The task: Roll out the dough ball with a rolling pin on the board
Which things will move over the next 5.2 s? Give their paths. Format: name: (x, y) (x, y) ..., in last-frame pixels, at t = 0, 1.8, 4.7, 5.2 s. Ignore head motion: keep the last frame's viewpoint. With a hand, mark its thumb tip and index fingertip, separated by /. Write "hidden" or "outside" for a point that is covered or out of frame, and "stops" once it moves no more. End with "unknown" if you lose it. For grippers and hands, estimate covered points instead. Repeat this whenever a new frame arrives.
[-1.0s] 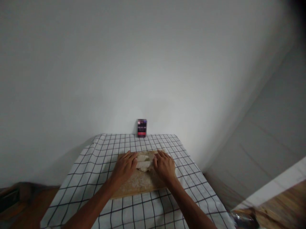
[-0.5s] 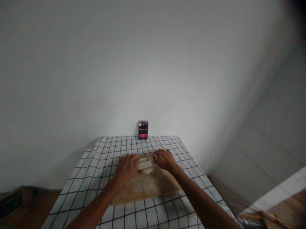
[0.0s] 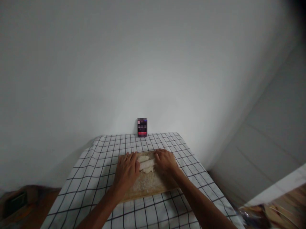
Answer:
left hand: (139, 163)/(139, 155) (137, 159)/(138, 155) (140, 160)/(141, 156) (137, 151)/(138, 150)

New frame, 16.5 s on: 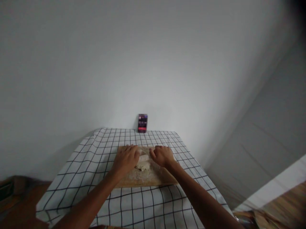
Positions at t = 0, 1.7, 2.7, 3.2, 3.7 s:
wooden rolling pin: (144, 158) (150, 160) (148, 153) (150, 157) (150, 154)
right hand: (150, 148)/(156, 155) (156, 152)/(161, 161) (154, 142)/(154, 145) (157, 149)/(157, 153) (156, 145)/(156, 148)

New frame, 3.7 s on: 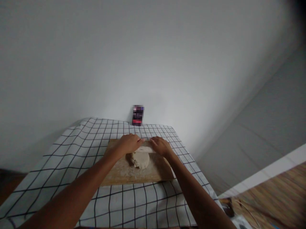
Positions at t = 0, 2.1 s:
left hand: (145, 140)/(137, 145) (139, 134)/(136, 136)

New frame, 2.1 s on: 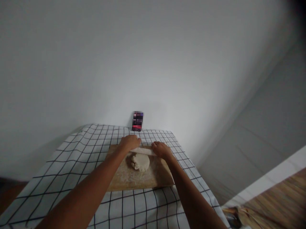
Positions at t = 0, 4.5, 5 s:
wooden rolling pin: (143, 151) (147, 154) (149, 156)
right hand: (153, 145)/(153, 147) (151, 154)/(149, 159) (152, 154)/(151, 158)

